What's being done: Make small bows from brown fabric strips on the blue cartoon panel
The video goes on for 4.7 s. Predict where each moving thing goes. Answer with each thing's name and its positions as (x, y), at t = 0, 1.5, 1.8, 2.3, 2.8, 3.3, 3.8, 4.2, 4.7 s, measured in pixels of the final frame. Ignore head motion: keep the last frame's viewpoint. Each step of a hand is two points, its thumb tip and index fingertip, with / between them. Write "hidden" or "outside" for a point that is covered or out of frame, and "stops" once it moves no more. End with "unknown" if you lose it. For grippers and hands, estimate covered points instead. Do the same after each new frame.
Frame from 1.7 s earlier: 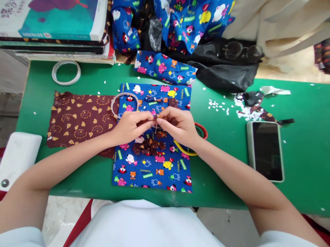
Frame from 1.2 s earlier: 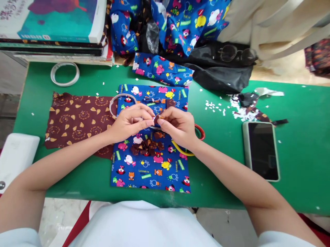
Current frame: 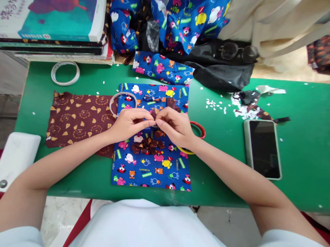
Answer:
small brown fabric bow: (156, 122) (152, 122) (153, 122) (163, 131) (163, 132) (165, 131) (162, 132) stops
left hand: (158, 124)/(153, 126) (151, 123)/(156, 123) (154, 122)/(156, 122) (161, 143)/(165, 144) (162, 143)/(165, 143) (161, 139)/(166, 139) (161, 137)/(161, 134) (163, 133)/(159, 133) (161, 132)/(157, 132)
right hand: (156, 121)/(159, 125) (220, 111)/(221, 104) (227, 106)/(227, 104) (168, 133)/(162, 133) (166, 131)/(166, 131) (165, 132)/(169, 132) (164, 133)/(165, 133) (164, 132)/(164, 133) (163, 135)/(161, 134)

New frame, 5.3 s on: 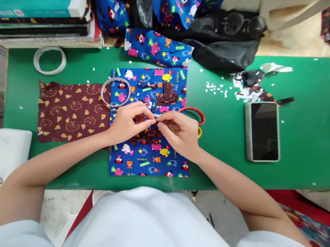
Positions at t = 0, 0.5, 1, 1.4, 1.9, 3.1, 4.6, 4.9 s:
thin double-sided tape roll: (115, 92) (115, 92) (115, 92) (115, 92) (115, 92) (117, 87) (136, 70) (135, 73)
left hand: (156, 120)/(151, 122) (155, 122)/(152, 124) (154, 125)/(152, 126) (137, 94)/(135, 89) (146, 98)/(142, 99) (127, 101)/(123, 101) (137, 93)/(138, 86) (140, 97)/(142, 83)
right hand: (160, 123)/(156, 124) (157, 123)/(156, 126) (158, 126)/(157, 130) (154, 127)/(155, 129) (159, 125)/(156, 120) (226, 88)/(228, 88) (196, 121)/(187, 117) (196, 115)/(196, 115)

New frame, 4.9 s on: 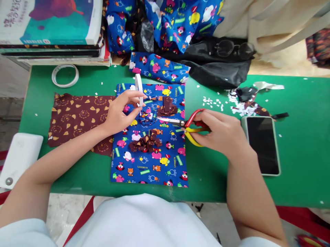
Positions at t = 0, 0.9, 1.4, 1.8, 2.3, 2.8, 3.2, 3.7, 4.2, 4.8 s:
scissors with red and yellow handles: (188, 126) (181, 123) (174, 118) (170, 118) (170, 119) (171, 121) (169, 121) (169, 122) (168, 124) (178, 125)
thin double-sided tape roll: (139, 91) (145, 89) (146, 92) (145, 92) (146, 92) (147, 93) (145, 93) (145, 93) (148, 97) (129, 88)
left hand: (143, 109)/(145, 97) (143, 107)/(144, 105) (144, 109)/(145, 111) (143, 108)/(144, 110) (145, 109)/(145, 107) (146, 110)/(148, 109) (145, 109)/(146, 108) (144, 110)/(145, 110) (141, 112)/(144, 114) (131, 99)/(130, 101)
right hand: (194, 127)/(193, 127) (179, 126)/(185, 123) (170, 120)/(177, 117) (168, 121)/(175, 117) (171, 121)/(175, 118) (171, 122)/(177, 120) (170, 122)/(176, 120) (170, 121)/(177, 122) (168, 123)/(174, 123) (180, 127)/(183, 124)

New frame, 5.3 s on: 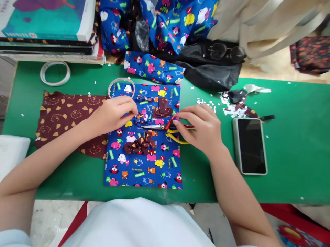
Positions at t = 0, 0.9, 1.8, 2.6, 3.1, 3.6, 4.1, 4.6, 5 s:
scissors with red and yellow handles: (169, 129) (179, 126) stops
brown patterned fabric strip: hidden (162, 105) (167, 108) (157, 122) (155, 124) (155, 125) (152, 125) (151, 128) (151, 120)
left hand: (137, 114)/(136, 118) (145, 123)/(146, 124) (144, 122)/(144, 123) (151, 130)/(149, 125) (150, 130)/(147, 124) (149, 131)/(146, 123) (146, 127)/(142, 121) stops
right hand: (173, 121)/(173, 118) (167, 108)/(161, 107) (173, 108)/(170, 111) (160, 119)/(162, 122) (159, 119)/(161, 122) (158, 122)/(161, 121) (157, 125)/(163, 120) (158, 130)/(152, 125) (177, 111)/(175, 110)

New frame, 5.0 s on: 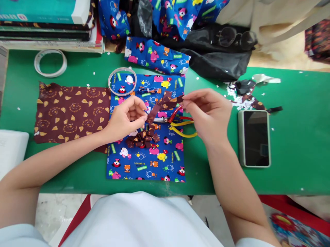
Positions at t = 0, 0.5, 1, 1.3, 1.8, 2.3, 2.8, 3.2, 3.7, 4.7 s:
brown patterned fabric strip: (154, 112) (157, 120) (154, 124) (153, 124) (152, 124) (152, 124) (153, 123) (154, 123) (153, 126) (153, 128)
left hand: (148, 120)/(143, 113) (153, 122)/(149, 117) (153, 124)/(153, 123) (151, 121)/(152, 121) (152, 121)/(151, 120) (152, 121)/(151, 121) (153, 121)/(152, 119) (154, 122)/(153, 121) (153, 125)/(151, 126) (153, 127)/(151, 127)
right hand: (182, 102)/(179, 101) (161, 116)/(162, 119) (154, 121)/(158, 121) (154, 121)/(154, 122) (155, 122)/(152, 123) (156, 122)/(151, 124) (156, 124)/(150, 125) (157, 124)/(152, 126) (157, 124)/(154, 130) (157, 125)/(156, 131)

